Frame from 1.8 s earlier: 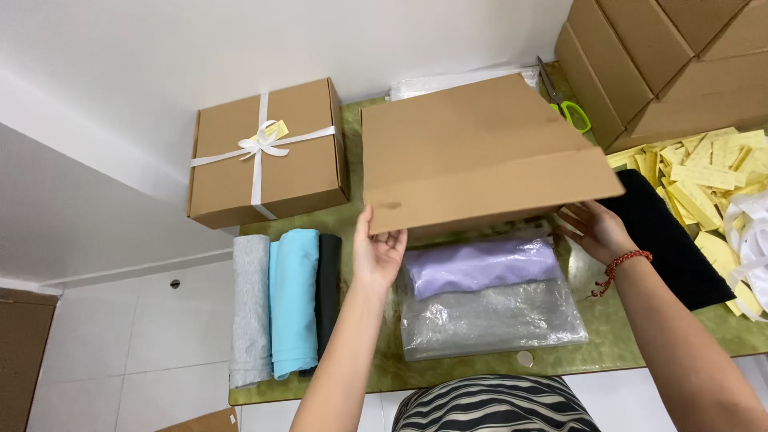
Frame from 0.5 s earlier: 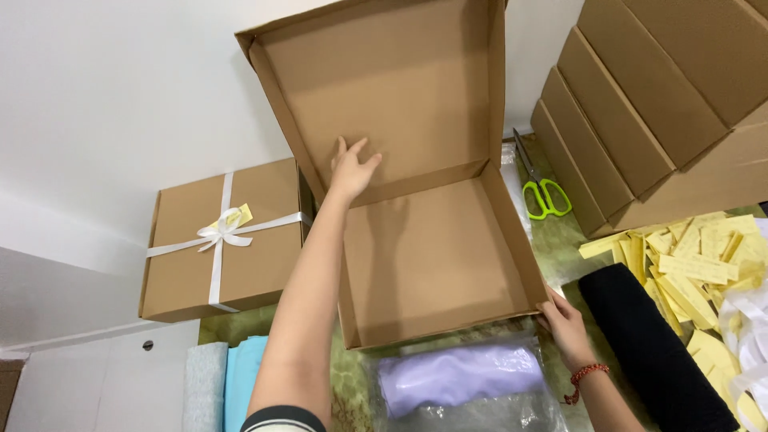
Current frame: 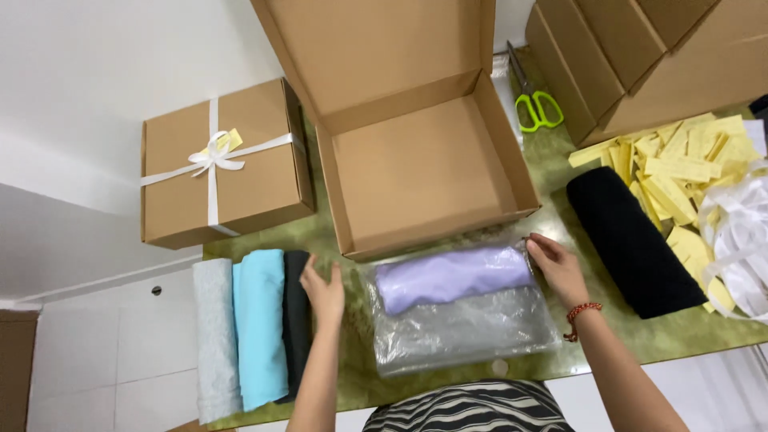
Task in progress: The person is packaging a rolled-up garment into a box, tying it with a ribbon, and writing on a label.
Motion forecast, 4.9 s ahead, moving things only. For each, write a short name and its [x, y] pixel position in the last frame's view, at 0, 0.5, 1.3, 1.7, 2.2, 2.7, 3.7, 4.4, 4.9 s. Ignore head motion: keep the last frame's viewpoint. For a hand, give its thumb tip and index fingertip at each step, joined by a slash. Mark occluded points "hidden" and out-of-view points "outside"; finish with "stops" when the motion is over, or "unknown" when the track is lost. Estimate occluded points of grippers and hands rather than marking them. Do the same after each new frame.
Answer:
plain brown cardboard mailer box: [410, 132] [410, 132] [410, 132] [410, 132] [410, 132] [412, 113] [433, 197] [432, 204] [427, 197]
rolled purple garment in a clear bag: [458, 300] [460, 319] [451, 220] [432, 168] [430, 172] [431, 170] hidden hidden hidden
left hand: [336, 262]/[315, 255] [387, 286]/[372, 288] [361, 206]/[352, 202] [369, 157]/[359, 162] [371, 169]/[352, 173] [369, 237]/[347, 219] [266, 244]/[263, 229] [320, 268]/[321, 256] [327, 257]/[326, 248]
right hand: [527, 243]/[532, 236] [522, 275]/[532, 287] [540, 165]/[535, 172] [490, 132]/[498, 125] [483, 121]/[483, 111] [488, 31]/[489, 12] [544, 229]/[535, 230] [536, 282]/[555, 232] [548, 289]/[535, 249]

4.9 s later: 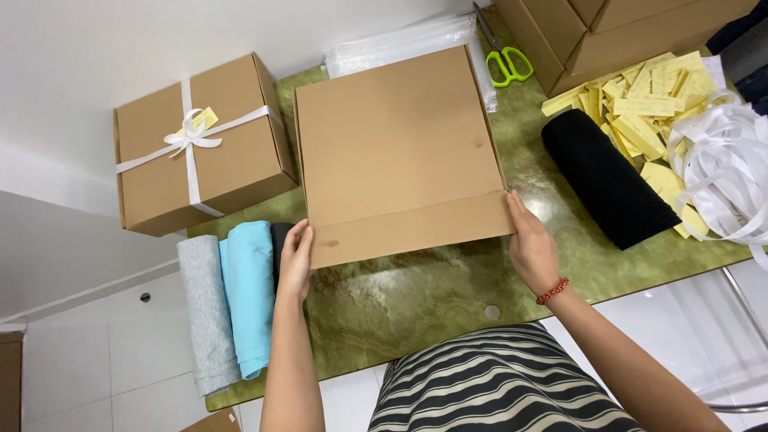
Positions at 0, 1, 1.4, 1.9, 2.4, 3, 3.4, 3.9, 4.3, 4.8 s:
plain brown cardboard mailer box: [400, 158] [396, 169] [396, 150] [392, 129] [397, 159] [396, 158] [390, 159] [387, 179] [393, 166] [435, 214]
left hand: [308, 227]/[307, 221] [307, 214]/[311, 207] [272, 210]/[292, 195] [220, 201]/[260, 187] [262, 203]/[262, 197] [274, 215]/[251, 193] [276, 219]/[255, 197] [262, 238]/[254, 193] [277, 225]/[250, 174] [253, 252]/[292, 204]
right hand: [523, 232]/[507, 194] [492, 181]/[491, 164] [531, 145]/[517, 152] [587, 73]/[522, 70] [532, 137]/[535, 88] [535, 136]/[538, 89] [535, 141]/[537, 90] [521, 159]/[530, 105] [536, 132]/[543, 79] [577, 208]/[584, 167]

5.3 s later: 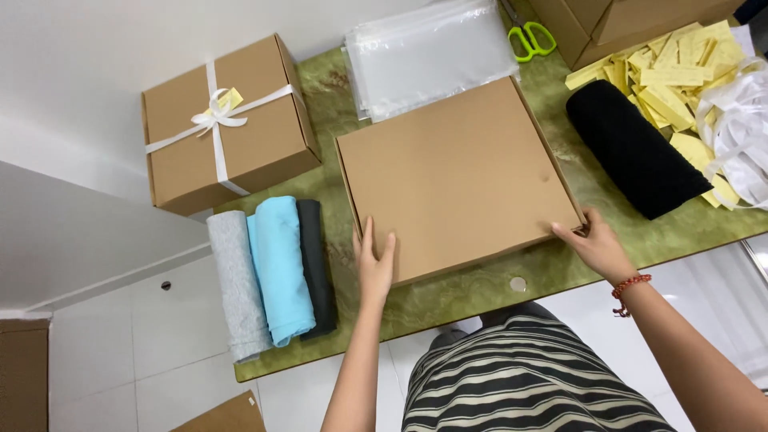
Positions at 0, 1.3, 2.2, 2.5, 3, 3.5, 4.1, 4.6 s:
plain brown cardboard mailer box: [454, 180] [468, 187] stops
length of white ribbon: hidden hidden outside outside [554, 355] outside [517, 416] [515, 385]
left hand: [394, 237]/[371, 219] [746, 211]/[717, 218] [730, 162]/[728, 149] [750, 188]/[741, 175] outside outside [515, 429]/[502, 400] [502, 418]/[497, 415]
right hand: [555, 230]/[576, 217] outside/[752, 217] outside/[763, 199] [747, 227]/[750, 198] [618, 299]/[602, 262] [529, 402]/[499, 369] [517, 403]/[514, 403] [532, 354]/[535, 353]

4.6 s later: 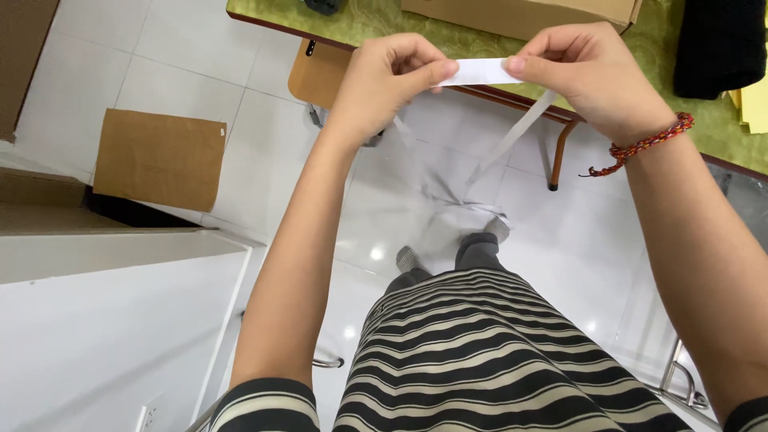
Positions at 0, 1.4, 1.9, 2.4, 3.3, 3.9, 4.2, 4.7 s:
plain brown cardboard mailer box: [522, 12] [522, 12] [522, 12] [522, 12] [525, 17] outside outside outside
length of white ribbon: [480, 72] outside outside outside outside outside outside outside
left hand: [451, 69]/[447, 74] outside outside outside outside outside outside outside
right hand: [515, 67]/[517, 76] outside outside/[672, 8] [659, 3]/[648, 14] [657, 22]/[641, 32] outside outside outside

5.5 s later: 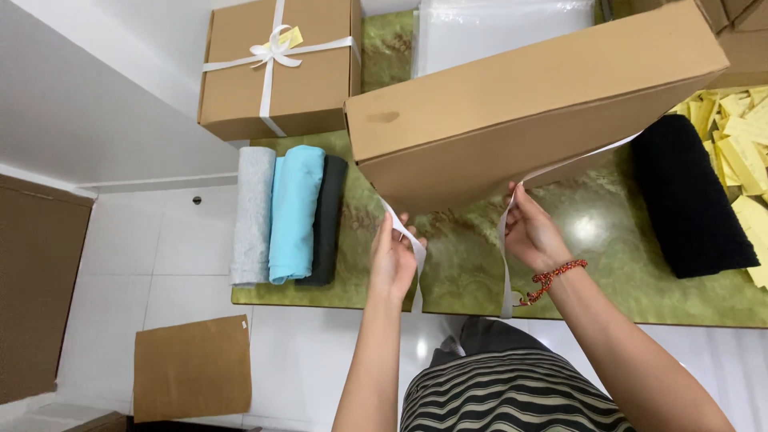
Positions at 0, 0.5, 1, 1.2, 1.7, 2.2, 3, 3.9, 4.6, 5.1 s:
length of white ribbon: [534, 175] [526, 192] [514, 222] [497, 240] [499, 244] [486, 249] [491, 240] [506, 209] [516, 224] [507, 215]
left hand: [386, 212]/[393, 216] [411, 228]/[411, 235] [467, 258]/[463, 251] [492, 262]/[488, 258] [518, 262]/[507, 258] [555, 303]/[548, 305] [493, 259]/[491, 247] [462, 236]/[466, 235] [385, 127]/[390, 157] unknown
right hand: [520, 185]/[511, 184] [501, 203]/[497, 199] [511, 224]/[504, 219] [513, 229]/[502, 225] [494, 261]/[494, 243] [488, 259]/[481, 241] [493, 248]/[486, 229] [528, 218]/[530, 219] [516, 210]/[520, 222] [525, 218]/[525, 230]

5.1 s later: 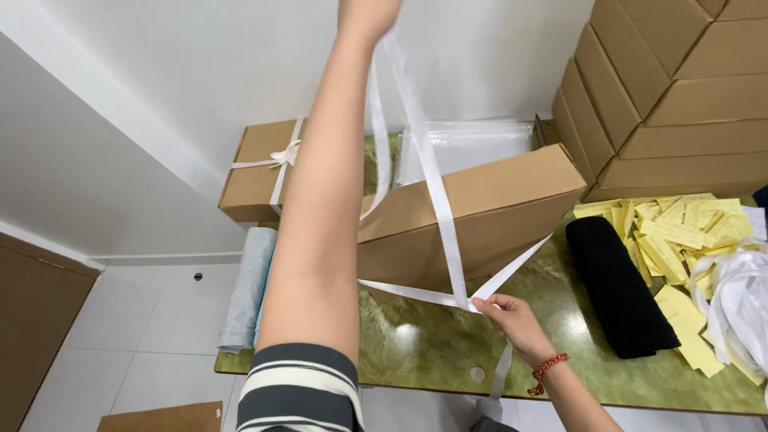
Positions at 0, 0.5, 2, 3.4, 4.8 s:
plain brown cardboard mailer box: [462, 216] [462, 216] [467, 208] [453, 212] [430, 320]
length of white ribbon: [463, 298] [453, 292] [451, 258] [442, 267] [419, 292]
right hand: [478, 302]/[479, 313] [474, 293]/[478, 306] [456, 276]/[452, 276] [455, 312]/[453, 314] [472, 189]/[454, 175]

